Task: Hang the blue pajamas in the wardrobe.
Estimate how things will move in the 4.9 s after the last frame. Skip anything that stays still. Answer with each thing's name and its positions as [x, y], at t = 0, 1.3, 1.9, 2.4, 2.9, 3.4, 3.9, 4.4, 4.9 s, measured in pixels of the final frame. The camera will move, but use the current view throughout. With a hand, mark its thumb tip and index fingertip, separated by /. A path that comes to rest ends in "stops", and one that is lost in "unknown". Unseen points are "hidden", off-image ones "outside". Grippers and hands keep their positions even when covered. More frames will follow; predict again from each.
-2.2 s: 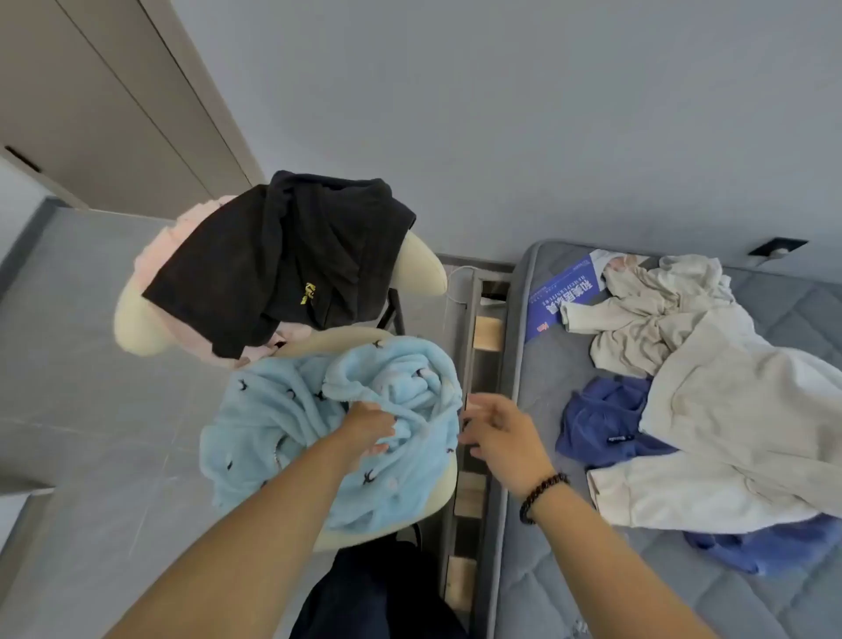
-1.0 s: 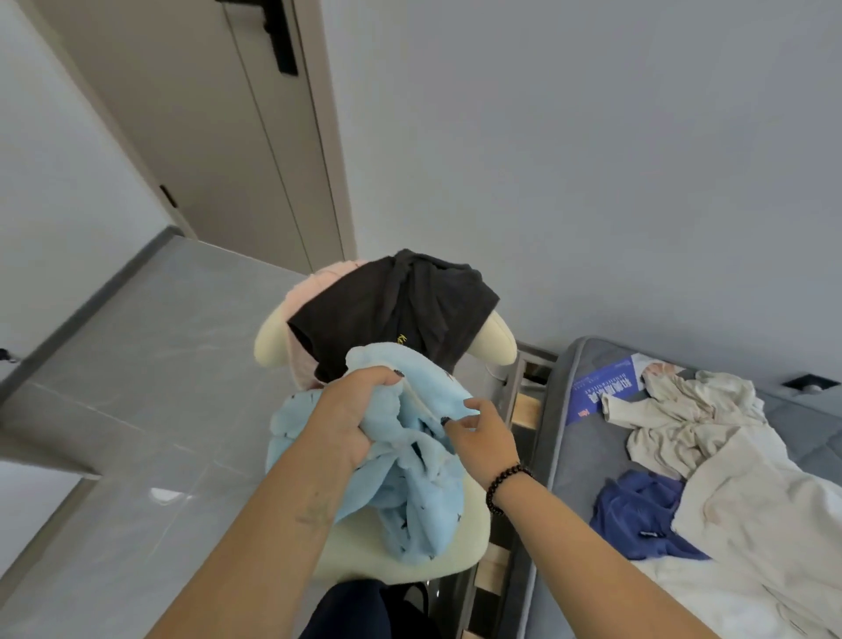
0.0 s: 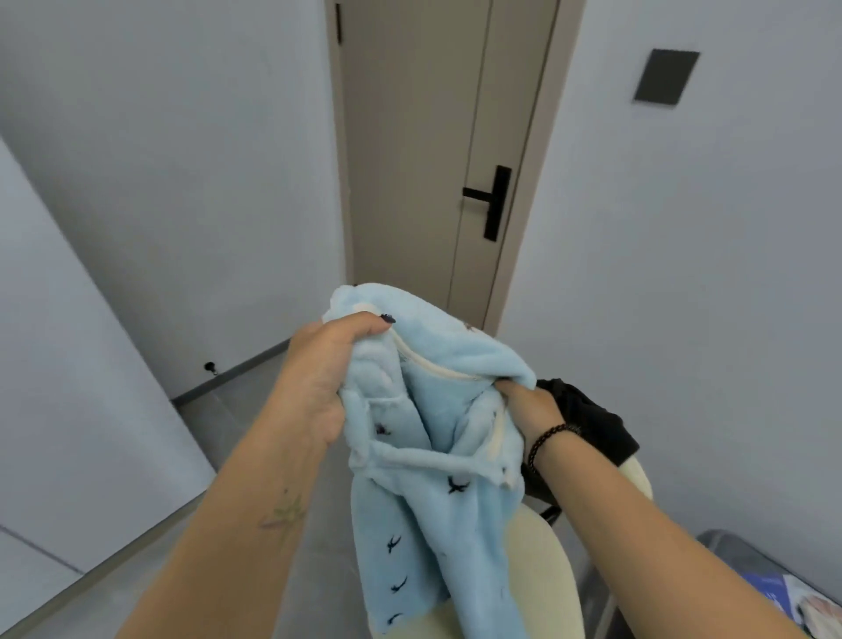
light blue fleece pajama top: [434, 461] outside outside outside outside outside outside outside outside
white wardrobe door with black handle: [79, 408] [79, 408] [79, 408] [79, 408] outside outside outside outside [106, 187]
left hand: [390, 321]/[380, 323] outside outside outside outside outside outside outside outside
right hand: [490, 385]/[491, 391] outside outside outside outside outside outside outside [20, 215]/[43, 221]

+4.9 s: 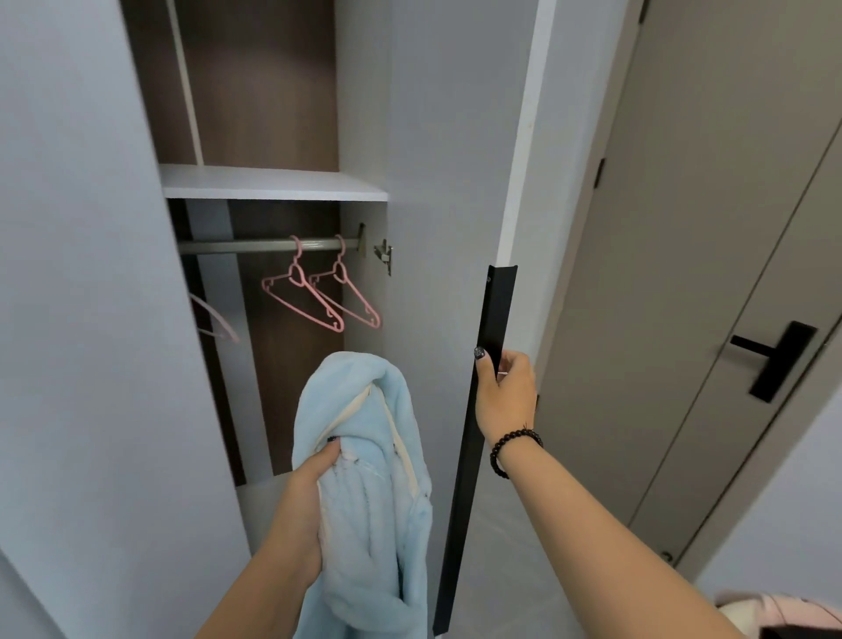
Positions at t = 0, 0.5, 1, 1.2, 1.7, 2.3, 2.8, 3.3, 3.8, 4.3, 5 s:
light blue fleece pajama top: [364, 507] [348, 477] [265, 443] [239, 431] [252, 379] [278, 366] [257, 388] [165, 454] [84, 522] outside outside
white wardrobe door with black handle: [447, 303] [457, 297] [490, 299] stops
plain white wardrobe door: [99, 356] [99, 356] [99, 356] [99, 356] [99, 356] outside [5, 315] [14, 328] outside outside outside
left hand: [343, 437]/[355, 441] [331, 405]/[339, 409] [261, 360]/[280, 363] [246, 355]/[263, 352] [205, 314]/[226, 318] [189, 354]/[191, 338] [162, 388]/[180, 365] [88, 470]/[104, 453] outside outside outside
right hand: [483, 348]/[491, 353] [416, 358]/[461, 320] [233, 427]/[273, 358] [234, 402]/[251, 347] [250, 342]/[271, 307] [263, 348]/[281, 319] [243, 362]/[259, 325] [147, 415]/[176, 361] [54, 477]/[98, 410] outside outside

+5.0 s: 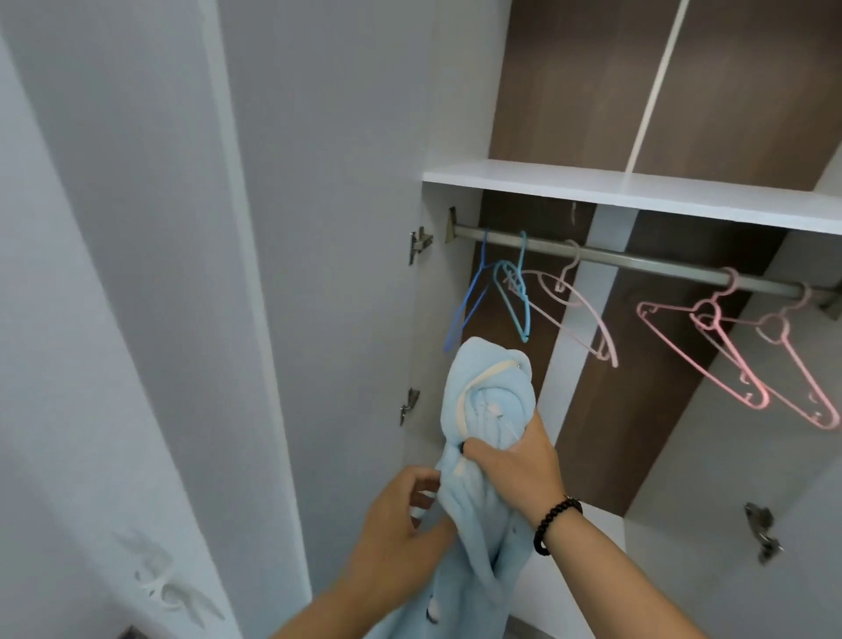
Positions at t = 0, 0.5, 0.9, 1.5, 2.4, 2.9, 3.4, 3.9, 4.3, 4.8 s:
light blue fleece pajama top: [474, 501] [597, 496] [657, 471] [673, 447] [591, 420] [542, 385] [555, 374] [601, 376] [596, 375] [560, 358]
pale pink plastic hanger: [566, 306] [566, 306] [566, 306] [566, 306] [566, 306] [569, 282] [567, 294] [607, 280] [680, 310] [687, 317]
left hand: [460, 510]/[456, 486] [594, 461]/[592, 447] [623, 392]/[615, 379] [633, 368]/[604, 353] [569, 370]/[567, 366] [543, 354]/[542, 350] [547, 344]/[545, 342] [591, 345]/[587, 343] [595, 315]/[589, 316] [564, 287]/[559, 292]
right hand: [463, 443]/[490, 398] [601, 415]/[625, 397] [714, 438]/[747, 384] [746, 392]/[745, 389] [655, 406]/[642, 396] [618, 331]/[609, 325] [584, 316]/[583, 310] [634, 292]/[627, 303] [726, 336]/[723, 346] [737, 327]/[732, 352]

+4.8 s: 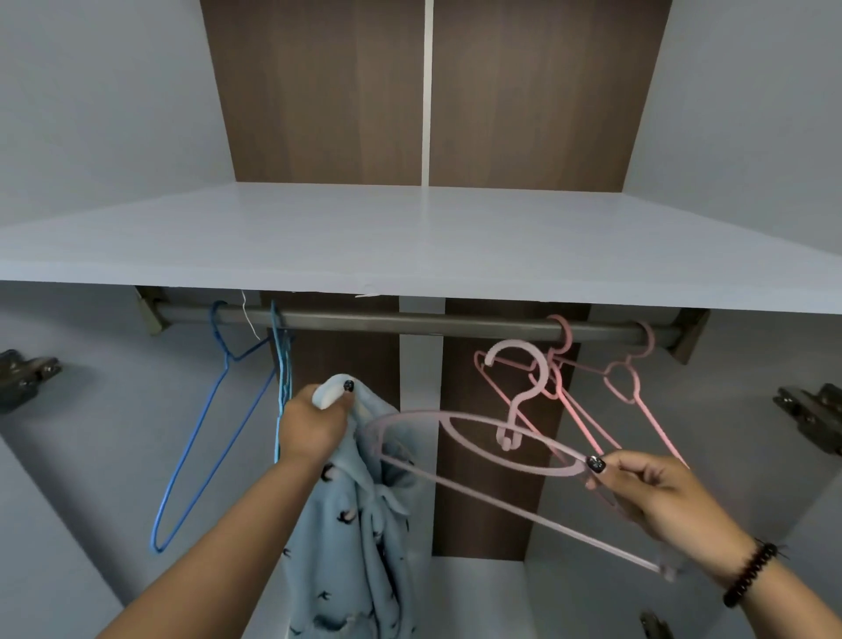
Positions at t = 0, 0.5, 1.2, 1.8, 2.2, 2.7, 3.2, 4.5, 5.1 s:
light blue fleece pajama top: [353, 520] [330, 534] [385, 539] [381, 550] [378, 550] [345, 554] [391, 557] [424, 520] [424, 519]
pale pink plastic hanger: [509, 458] [456, 466] [462, 494] [463, 451] [428, 428] [394, 418] [388, 466] [385, 449] [377, 443]
left hand: [346, 387]/[341, 395] [354, 407]/[348, 404] [429, 410]/[411, 378] [430, 432]/[401, 399] [389, 413]/[360, 398] [361, 400]/[319, 392] [339, 461]/[332, 441] [341, 450]/[345, 424] [327, 439]/[333, 408]
right hand: [585, 457]/[587, 487] [537, 450]/[534, 479] [508, 482]/[517, 510] [541, 440]/[536, 439] [592, 461]/[581, 454] [417, 545]/[409, 547] [524, 468]/[512, 460] [615, 472]/[544, 429] [590, 484]/[550, 441]

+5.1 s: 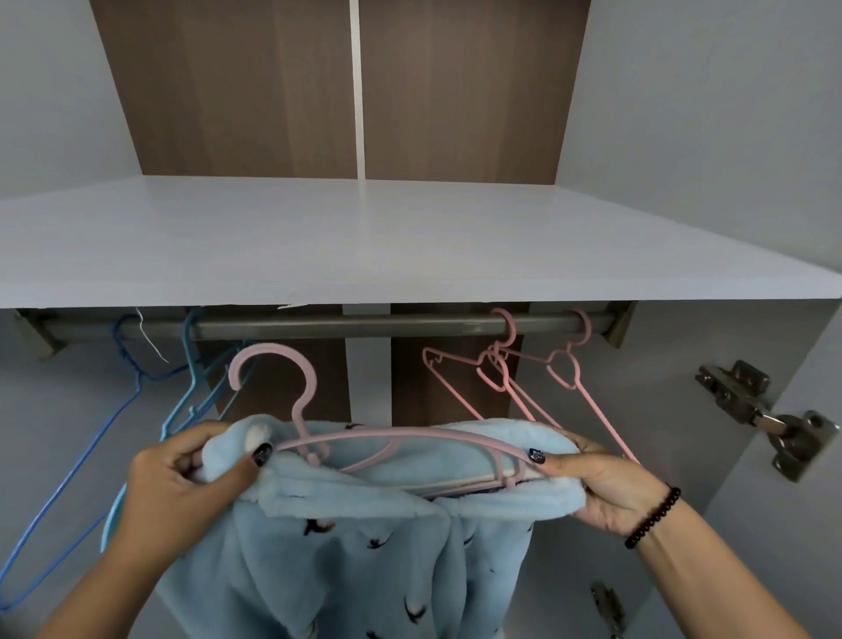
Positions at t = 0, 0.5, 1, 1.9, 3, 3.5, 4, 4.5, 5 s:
light blue fleece pajama top: [375, 540] [419, 525] [400, 549] [437, 515] [455, 499] [435, 483] [423, 489] [421, 491] [414, 495]
pale pink plastic hanger: [320, 464] [377, 443] [416, 461] [418, 387] [422, 387] [417, 380] stops
left hand: [259, 467]/[266, 431] [327, 447]/[313, 434] [385, 461]/[350, 472] [382, 414]/[342, 376] [387, 418]/[391, 418] [382, 452]/[385, 444] [387, 452]/[386, 444] [391, 456]/[389, 457] [374, 450]/[378, 435]
right hand: [541, 480]/[501, 438] [584, 398]/[574, 373] [457, 423]/[460, 403] [455, 374]/[451, 357] [450, 383]/[459, 374] [482, 417]/[441, 413] [449, 435]/[430, 429] [420, 438]/[423, 441] [404, 422]/[406, 432]

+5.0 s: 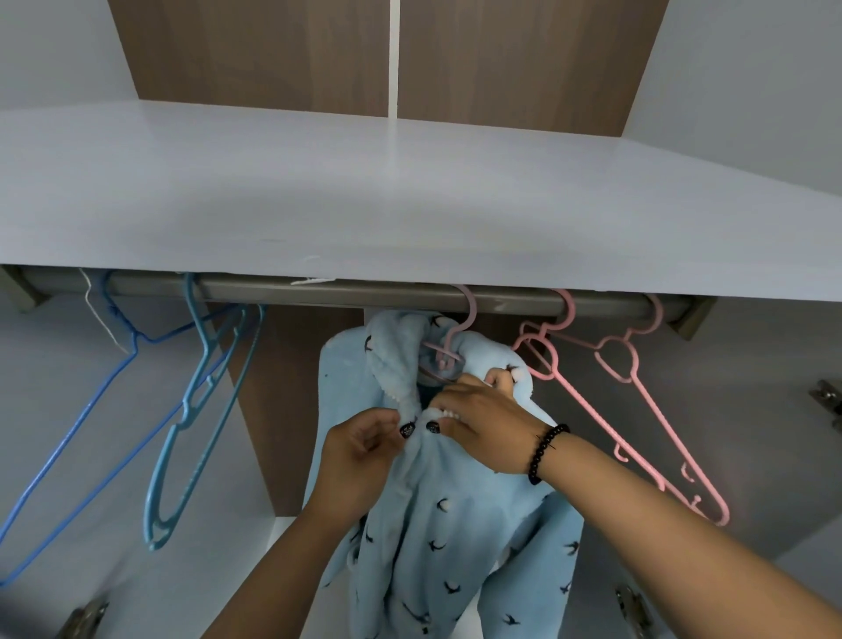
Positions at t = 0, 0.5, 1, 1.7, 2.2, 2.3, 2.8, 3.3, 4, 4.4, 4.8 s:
light blue fleece pajama top: [441, 494] [442, 488] [448, 479] [450, 477] [464, 480] [465, 481] [455, 479] [453, 480] [454, 484] stops
left hand: [396, 438]/[403, 423] [400, 430]/[404, 413] [397, 432]/[413, 417] [424, 426]/[423, 421] [439, 422]/[434, 420] [443, 425]/[432, 420] [439, 426]/[438, 415] [449, 411]/[441, 405] [431, 417]/[428, 417] [424, 419]/[427, 418] [426, 420]/[429, 425]
right hand: [433, 411]/[433, 421] [434, 406]/[426, 417] [431, 402]/[421, 410] [440, 408]/[429, 403] [430, 430]/[448, 411] [433, 425]/[444, 410] [448, 419]/[441, 419] [448, 415]/[439, 408] [456, 411]/[442, 397] [453, 416]/[442, 408] [460, 414]/[451, 412]

